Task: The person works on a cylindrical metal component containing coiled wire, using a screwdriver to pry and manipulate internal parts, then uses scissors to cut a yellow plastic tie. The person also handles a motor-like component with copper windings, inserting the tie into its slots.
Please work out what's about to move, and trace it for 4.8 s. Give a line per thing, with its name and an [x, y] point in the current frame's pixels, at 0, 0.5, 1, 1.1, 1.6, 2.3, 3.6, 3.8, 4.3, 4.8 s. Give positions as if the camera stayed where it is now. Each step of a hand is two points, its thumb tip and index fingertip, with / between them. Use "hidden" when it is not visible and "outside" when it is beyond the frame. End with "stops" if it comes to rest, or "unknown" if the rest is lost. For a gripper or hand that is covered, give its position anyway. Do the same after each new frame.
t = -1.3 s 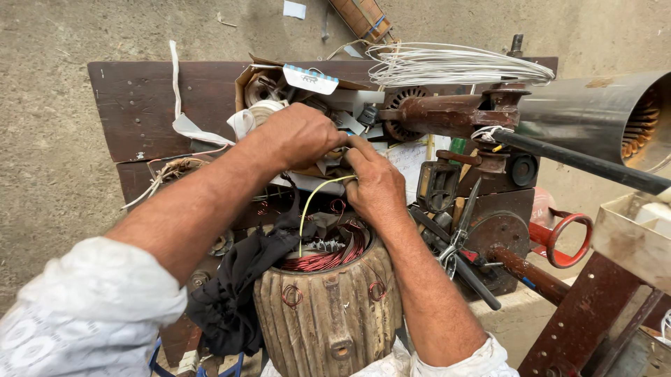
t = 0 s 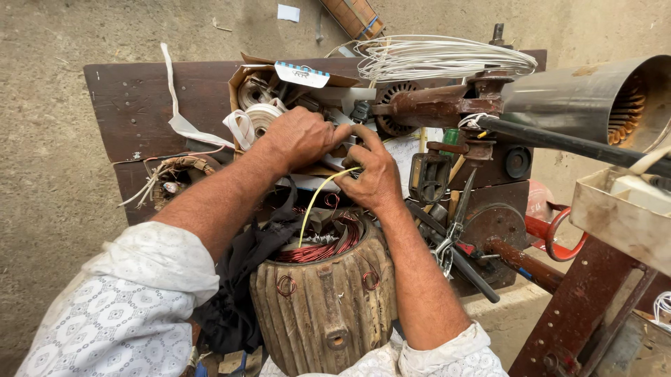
yellow plastic tie: [316, 193] [315, 195] [321, 194] [321, 192] [316, 166] [315, 176] [400, 254] [444, 308] [446, 312] [440, 293]
flat wooden stick: hidden hidden hidden hidden hidden [302, 144] [454, 376] outside [418, 331] [409, 306]
thin wooden stick: hidden hidden hidden hidden hidden hidden [435, 242] [471, 276] [464, 293] [456, 272]
flat wooden stick: hidden hidden hidden hidden hidden hidden hidden outside [426, 356] [416, 328]
left hand: [329, 139]/[341, 127] [333, 138]/[340, 128] [336, 143]/[352, 127] [336, 146]/[349, 131] [316, 131]/[321, 119] [301, 106]/[302, 96] unknown
right hand: [336, 176]/[350, 169] [338, 178]/[351, 169] [340, 174]/[352, 168] [339, 167]/[351, 166] [329, 142]/[332, 146] [329, 159]/[341, 161] [429, 274]/[427, 267] [452, 304]/[452, 296] [469, 315]/[473, 310] [463, 294]/[466, 285]

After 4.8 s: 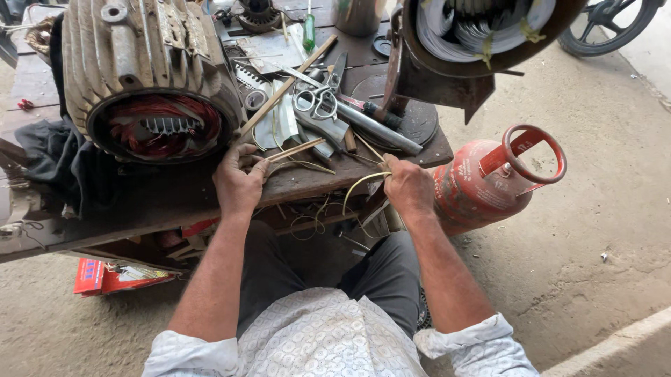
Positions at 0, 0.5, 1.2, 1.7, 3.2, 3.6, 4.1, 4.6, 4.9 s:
yellow plastic tie: [363, 180] [367, 182] [457, 249] [472, 201] hidden [391, 142] [399, 103] stops
flat wooden stick: [296, 150] [295, 144] [403, 167] [526, 75] [447, 27] [439, 26] [438, 24] [438, 21] hidden
thin wooden stick: [369, 148] [374, 150] [384, 141] stops
flat wooden stick: [298, 153] [296, 147] [295, 141] [294, 134] stops
left hand: [270, 152]/[258, 140] [263, 154]/[255, 145] [366, 128]/[361, 104] [423, 88]/[427, 68] [387, 58]/[381, 10] [389, 46]/outside [393, 47]/outside [390, 53]/outside [379, 56]/outside
right hand: [385, 166]/[385, 157] [374, 165]/[390, 150] [434, 185]/[446, 180] [538, 109]/[553, 92] [431, 72]/[442, 53] [417, 78]/[441, 51] [422, 90]/[440, 35] [428, 95]/[441, 33] [434, 96]/[440, 33]

